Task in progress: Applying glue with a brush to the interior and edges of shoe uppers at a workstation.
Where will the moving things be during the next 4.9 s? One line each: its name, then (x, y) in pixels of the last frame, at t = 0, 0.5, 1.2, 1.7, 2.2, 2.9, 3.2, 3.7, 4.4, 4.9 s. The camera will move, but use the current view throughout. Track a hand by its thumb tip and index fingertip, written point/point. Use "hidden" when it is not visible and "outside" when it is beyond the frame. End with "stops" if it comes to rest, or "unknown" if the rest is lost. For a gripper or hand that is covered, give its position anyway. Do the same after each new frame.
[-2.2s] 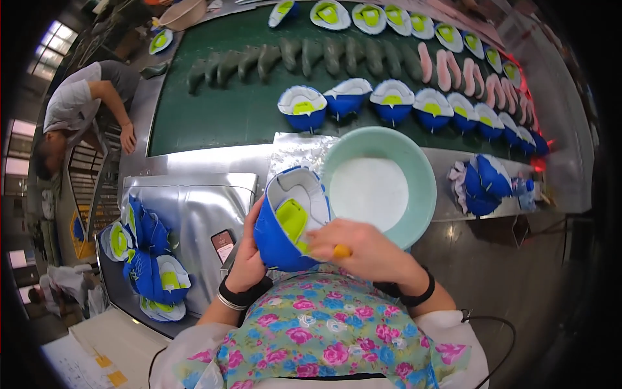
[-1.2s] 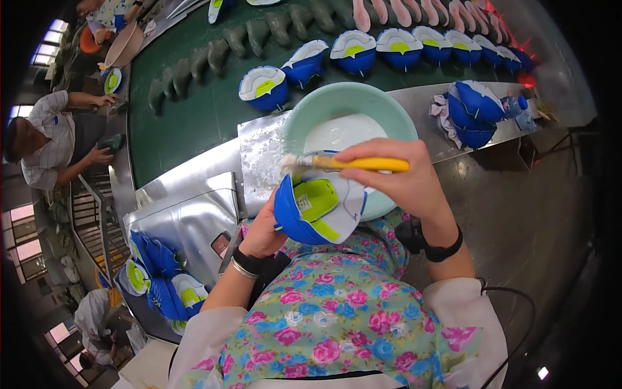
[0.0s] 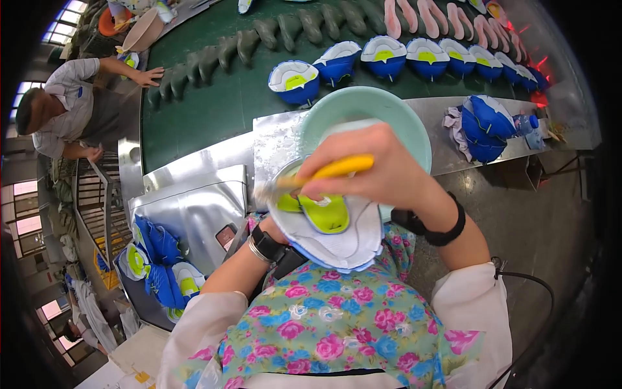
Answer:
yellow-handled glue brush: (316, 173) (471, 177) hidden hidden hidden hidden hidden (467, 156) (479, 161) (479, 143)
blue shoe upper with lime lining: (326, 216) (245, 103) (305, 73) stops
stack of blue shoe uppers: (175, 287) (175, 287) (175, 287) (175, 287) (175, 287) (175, 287) (173, 306) (184, 279) (179, 259) (213, 207)
left hand: (310, 187)/(328, 175) (240, 124)/(229, 113) (252, 206)/(244, 198) (264, 208)/(261, 206) (269, 219)/(266, 218) (255, 237)/(250, 223) (186, 283)/(158, 277) (169, 281)/(148, 287) (177, 281)/(161, 276) (184, 183)/(168, 181)
right hand: (324, 185)/(323, 172) (476, 142)/(464, 158) (418, 186)/(419, 190) (412, 172)/(410, 168) (418, 170)/(417, 166) (455, 135)/(452, 134) (444, 131)/(442, 130) (455, 154)/(456, 154) (466, 152)/(466, 152) (462, 134)/(462, 134)

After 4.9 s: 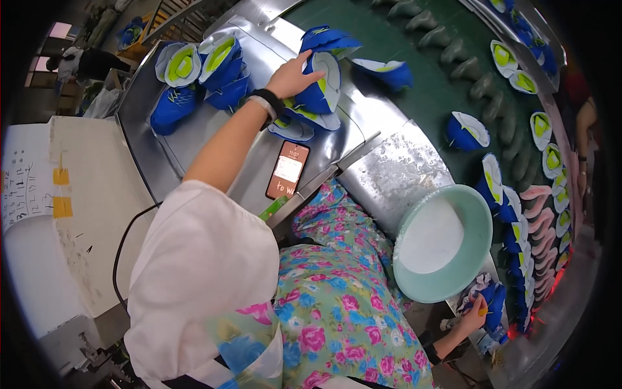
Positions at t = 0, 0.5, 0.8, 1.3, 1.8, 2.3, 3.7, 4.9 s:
yellow-handled glue brush: (480, 311) (514, 268) (498, 254) (500, 282) (467, 273) (443, 245) (459, 269) (470, 260)
blue shoe upper with lime lining: (385, 74) (415, 106) (418, 115) (510, 243) (376, 269) (372, 257) (400, 228) (397, 250)
stack of blue shoe uppers: (303, 117) (279, 112) stops
left hand: (320, 76)/(305, 54) (396, 111)/(398, 78) (409, 92)/(412, 85) (425, 251)/(472, 219) (369, 256)/(387, 237) (350, 259)/(369, 219) (384, 219)/(399, 191) (412, 235)/(426, 229)
right hand: (481, 295)/(479, 295) (512, 248)/(510, 246) (505, 226)/(499, 222) (507, 258)/(505, 241) (478, 264)/(470, 260) (443, 243)/(442, 245) (459, 265)/(458, 265) (471, 266)/(475, 258)

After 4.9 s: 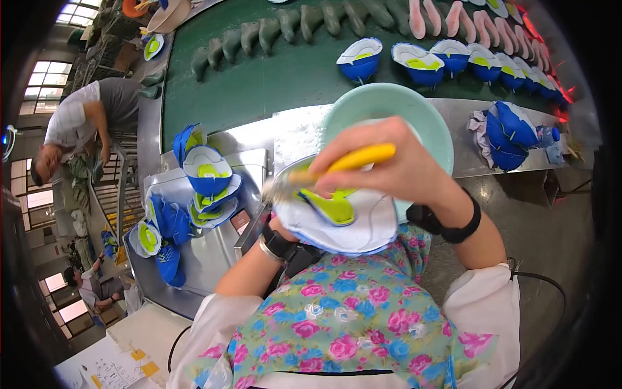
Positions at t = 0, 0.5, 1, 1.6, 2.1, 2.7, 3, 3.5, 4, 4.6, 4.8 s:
yellow-handled glue brush: (328, 168) (441, 157) (428, 148) (272, 165) (368, 147) (308, 196) (311, 230) (409, 152) (400, 157) (392, 147) (397, 181)
blue shoe upper with lime lining: (335, 209) (293, 108) (342, 63) stops
blue shoe upper with lime lining: (207, 170) (207, 170) (207, 170) (205, 152) (153, 205) (228, 166) (263, 186) (308, 249) (310, 204) (333, 188) (325, 173)
left hand: (317, 193)/(333, 172) (271, 114)/(277, 107) (218, 140)/(203, 137) (185, 170)/(184, 170) (142, 226)/(137, 218) (199, 192)/(199, 170) (259, 218)/(255, 183) (287, 255)/(288, 229) (289, 223)/(285, 195) (308, 194)/(308, 173) (307, 188)/(302, 163)
right hand: (337, 171)/(334, 160) (443, 146)/(445, 154) (435, 116)/(426, 129) (261, 170)/(255, 147) (337, 145)/(339, 127) (274, 216)/(258, 190) (295, 243)/(282, 219) (405, 142)/(405, 148) (398, 159)/(401, 157) (391, 152)/(391, 146) (396, 175)/(401, 181)

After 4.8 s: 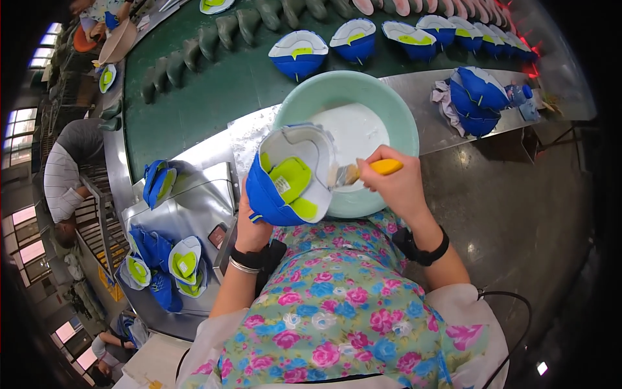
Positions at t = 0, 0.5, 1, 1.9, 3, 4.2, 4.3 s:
yellow-handled glue brush: (364, 171) (379, 139) (345, 127) (379, 117) (287, 165) (364, 138) (363, 138)
blue shoe upper with lime lining: (290, 175) (282, 167) (321, 193) (286, 60) stops
blue shoe upper with lime lining: (158, 183) (158, 183) (158, 183) (154, 187) (197, 234) (276, 235) (276, 228)
left hand: (274, 194)/(264, 169) (253, 181)/(258, 172) (288, 188)/(299, 181) (171, 200)/(157, 193) (191, 214)/(194, 190) (259, 248)/(251, 212) (260, 242)/(252, 208)
right hand: (362, 165)/(369, 170) (372, 138)/(379, 137) (343, 127)/(348, 127) (372, 78)/(375, 109) (262, 206)/(238, 203) (360, 139)/(365, 135) (361, 139)/(365, 135)

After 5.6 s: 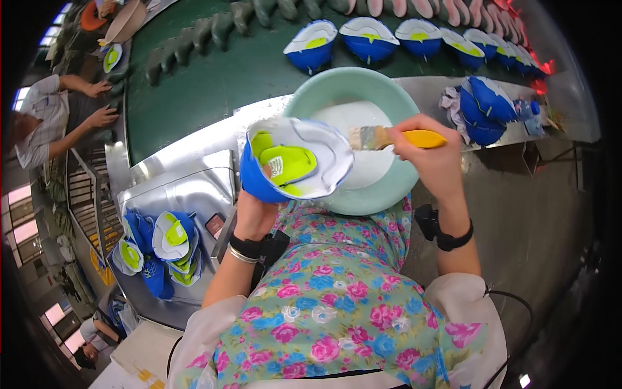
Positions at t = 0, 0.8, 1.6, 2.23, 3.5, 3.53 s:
yellow-handled glue brush: (397, 138) (422, 126) (348, 122) (290, 183) (337, 149) (337, 146)
blue shoe upper with lime lining: (294, 159) (251, 101) (290, 49) stops
blue shoe upper with lime lining: (173, 235) (173, 235) (183, 237) (198, 167) (306, 186) (309, 187)
left hand: (267, 172)/(269, 153) (230, 123)/(231, 107) (170, 245)/(161, 245) (163, 190)/(155, 157) (275, 186)/(282, 167) (279, 187)/(284, 167)
right hand: (387, 140)/(391, 139) (424, 114)/(423, 123) (339, 81)/(341, 109) (263, 214)/(245, 207) (355, 146)/(352, 134) (352, 149)/(347, 137)

